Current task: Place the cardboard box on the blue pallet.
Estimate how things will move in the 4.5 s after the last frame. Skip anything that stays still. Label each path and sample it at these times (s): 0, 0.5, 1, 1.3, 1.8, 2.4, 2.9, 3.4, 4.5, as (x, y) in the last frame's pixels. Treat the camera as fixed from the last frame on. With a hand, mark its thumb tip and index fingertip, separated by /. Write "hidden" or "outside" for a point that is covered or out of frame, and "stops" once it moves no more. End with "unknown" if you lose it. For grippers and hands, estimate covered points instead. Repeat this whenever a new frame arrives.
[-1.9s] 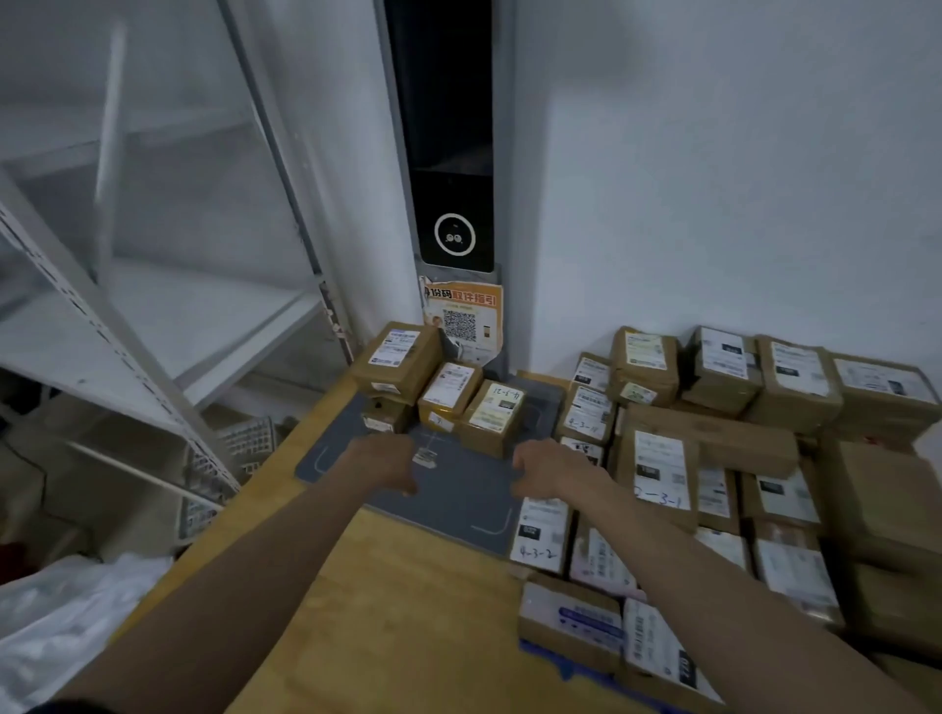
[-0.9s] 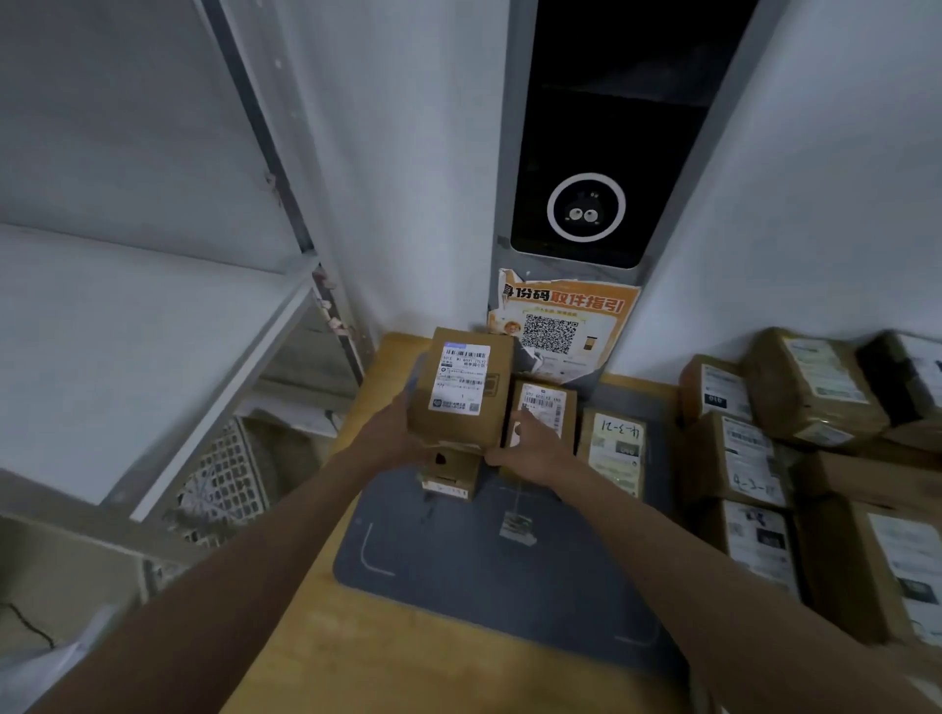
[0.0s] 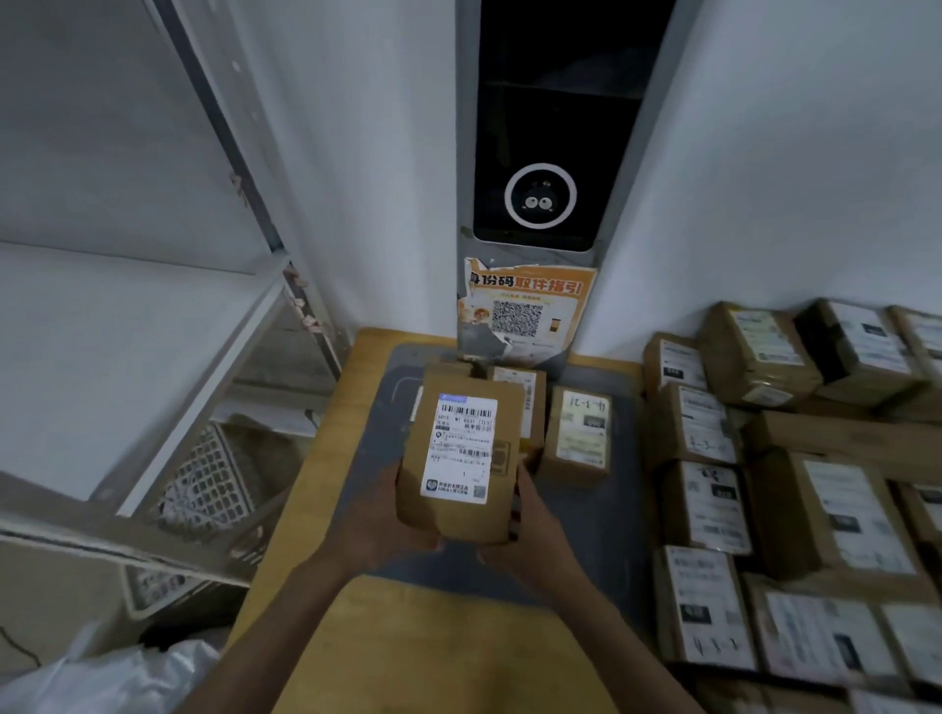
brown box with blue-topped white label: (461, 456) (584, 619) outside outside outside outside outside outside outside
left hand: (442, 543)/(428, 458) outside/(518, 571) outside/(714, 679) outside outside outside outside outside/(901, 506) outside/(883, 526)
right hand: (477, 554)/(494, 451) outside/(632, 588) outside outside outside outside outside outside outside

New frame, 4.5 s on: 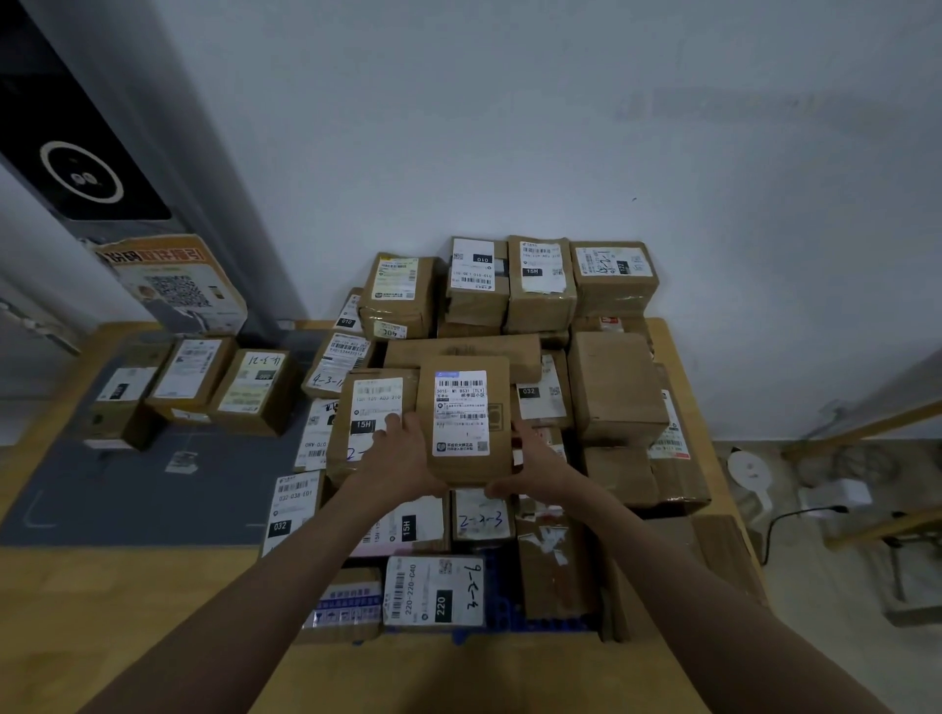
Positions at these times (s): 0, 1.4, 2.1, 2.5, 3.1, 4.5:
left hand: (447, 492)/(410, 420) (302, 587)/(296, 518) (131, 550)/(135, 509) (160, 479)/(158, 460) (207, 423)/(209, 401) (205, 420)/(203, 374)
right hand: (487, 495)/(498, 423) (392, 543)/(377, 484) (196, 533)/(215, 493) (200, 474)/(227, 453) (226, 408)/(262, 384) (240, 414)/(275, 395)

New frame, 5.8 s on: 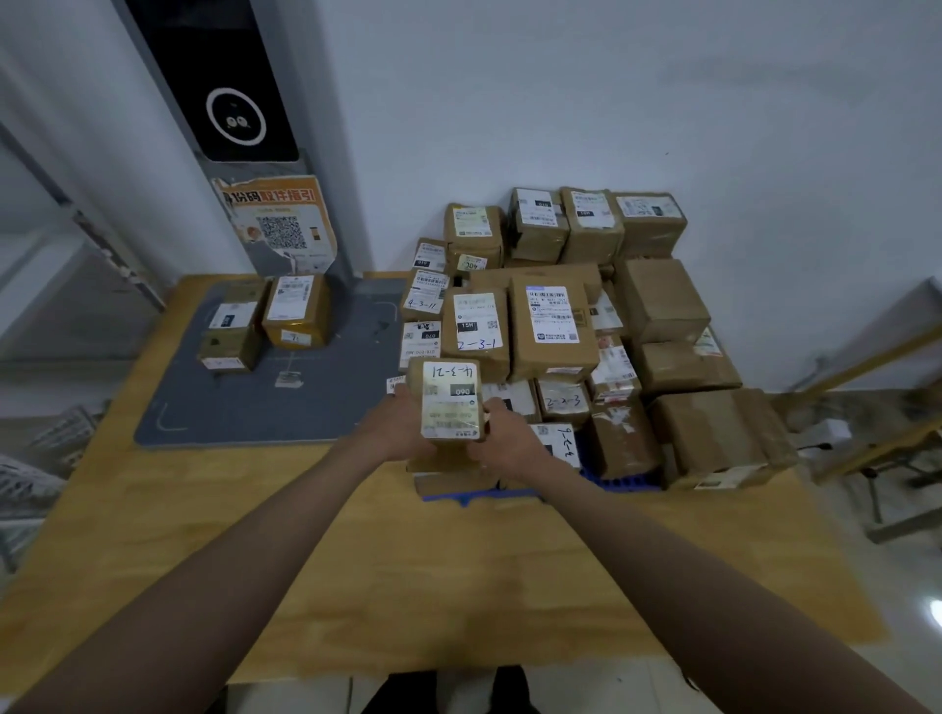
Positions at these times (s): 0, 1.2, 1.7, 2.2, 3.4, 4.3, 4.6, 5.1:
box with yellowish label marked 4-3-21: (447, 406) (477, 396) stops
box with yellow tape and white label: (296, 308) (296, 308) (296, 308) (296, 308) (303, 316) (313, 262) (371, 247) (530, 285)
left hand: (441, 446)/(438, 399) (422, 426)/(401, 387) (313, 456)/(287, 423) (251, 420)/(242, 396) (291, 341)/(287, 319) (293, 317)/(295, 277) (347, 309)/(331, 262) (503, 353)/(489, 274)
right hand: (472, 448)/(480, 415) (476, 394)/(475, 363) (375, 430)/(373, 403) (310, 410)/(323, 399) (303, 329)/(328, 316) (294, 284)/(331, 257) (365, 287)/(384, 258) (527, 351)/(555, 295)

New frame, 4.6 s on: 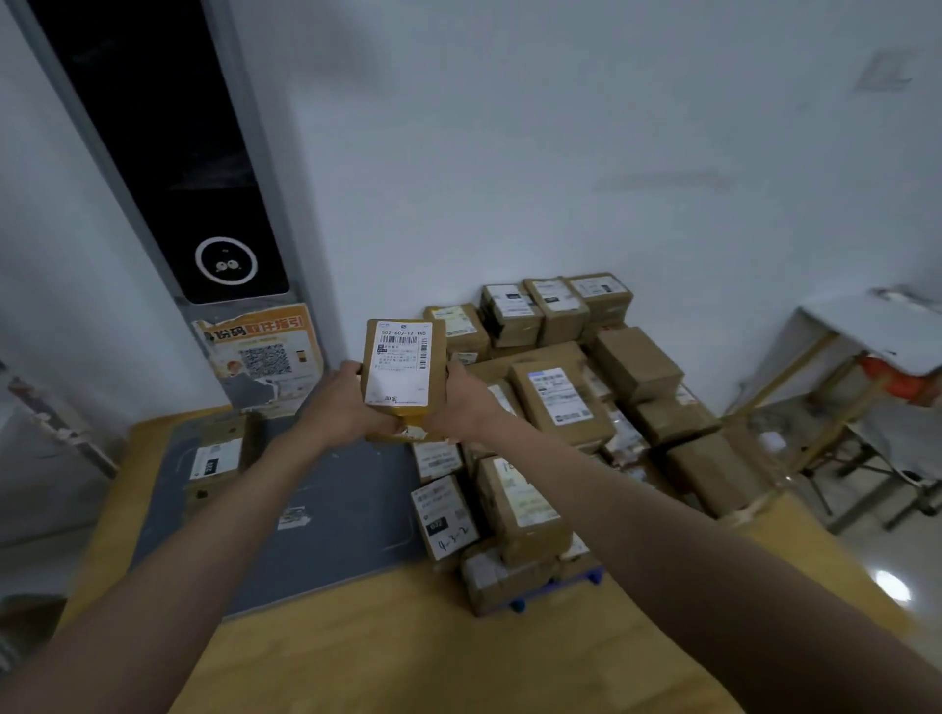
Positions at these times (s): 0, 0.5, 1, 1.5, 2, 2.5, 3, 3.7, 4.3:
box with yellow tape and white label: (403, 368) (579, 382) (726, 443) (747, 429) (706, 379) (647, 354) (621, 358) (606, 370) (604, 371)
left hand: (412, 436)/(374, 391) (576, 448)/(536, 377) (742, 511)/(685, 435) (776, 488)/(713, 420) (737, 420)/(680, 374) (664, 386)/(619, 355) (641, 386)/(596, 355) (619, 398)/(587, 366) (617, 400)/(583, 361)
right hand: (427, 412)/(432, 379) (603, 443)/(605, 386) (777, 507)/(762, 442) (795, 479)/(775, 429) (740, 426)/(729, 378) (684, 389)/(663, 358) (656, 391)/(640, 359) (635, 393)/(628, 363) (637, 395)/(630, 368)

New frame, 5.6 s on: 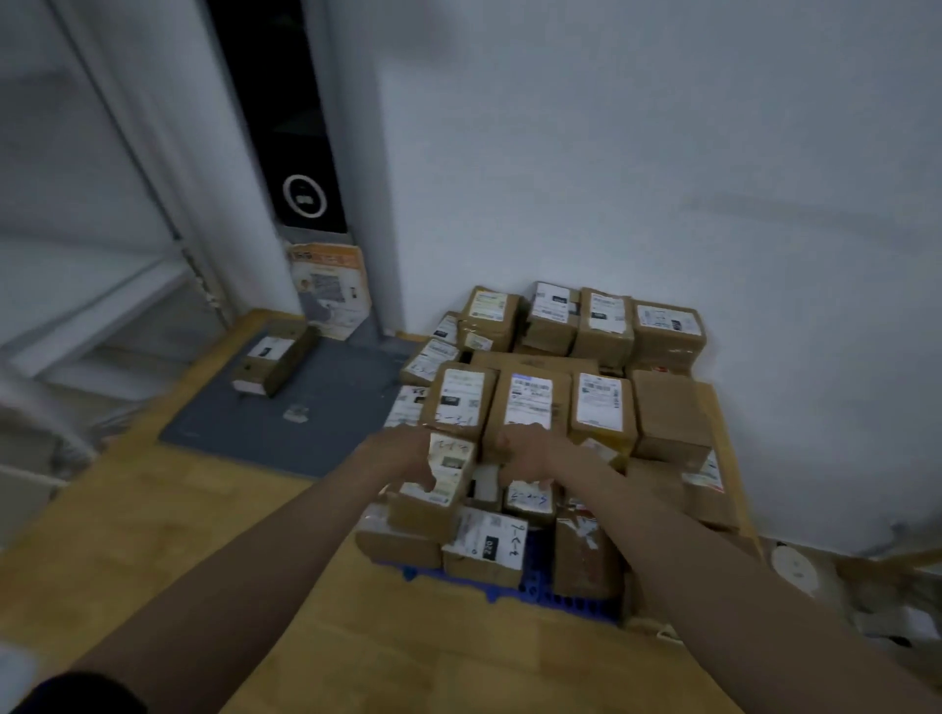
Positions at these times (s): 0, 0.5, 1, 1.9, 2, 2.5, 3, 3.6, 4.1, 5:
long narrow box with 220 label: (274, 356) (274, 356) (274, 356) (278, 349) (283, 355) (277, 403) (268, 398) (430, 402) (593, 504) (546, 504)
left hand: (433, 485)/(422, 458) (287, 520)/(268, 489) (229, 442)/(226, 425) (263, 369)/(249, 355) (270, 376)/(252, 358) (275, 430)/(258, 428) (265, 453)/(251, 433) (390, 502)/(385, 408) (530, 561)/(548, 467) (499, 525)/(526, 462)
right hand: (499, 477)/(501, 448) (348, 493)/(350, 475) (273, 430)/(288, 425) (270, 393)/(283, 375) (274, 398)/(278, 379) (264, 442)/(279, 445) (260, 452)/(280, 432) (412, 481)/(428, 462) (619, 563)/(651, 535) (566, 540)/(581, 481)

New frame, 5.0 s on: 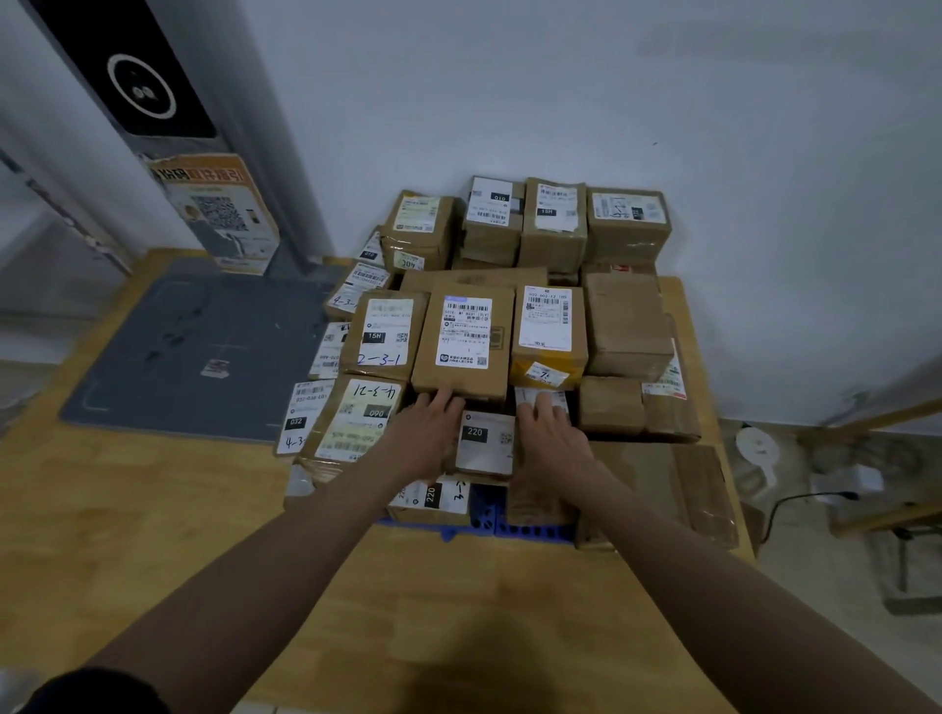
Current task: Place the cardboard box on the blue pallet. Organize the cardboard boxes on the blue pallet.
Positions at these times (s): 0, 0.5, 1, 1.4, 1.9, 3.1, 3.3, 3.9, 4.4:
small box with white label marked 4-3-2: (303, 418) (303, 418) (303, 418) (303, 418) (303, 418) (332, 416) (336, 418) (327, 414) (325, 406)
flat box with blue-printed tape: (306, 487) (306, 487) (306, 487) (306, 487) (300, 495) (355, 498) stops
left hand: (432, 476)/(458, 400) (433, 451)/(456, 400) (383, 435)/(392, 384) (248, 414)/(241, 402) (256, 409)/(278, 421) (289, 385)/(309, 406) (291, 392)/(309, 404) (311, 430)/(320, 437) (322, 419)/(340, 435)
right hand: (509, 478)/(523, 412) (514, 473)/(522, 420) (441, 446)/(453, 422) (303, 416)/(309, 416) (270, 463)/(270, 445) (251, 478)/(264, 478) (291, 517)/(289, 526) (769, 583)/(757, 583) (739, 486)/(725, 497)

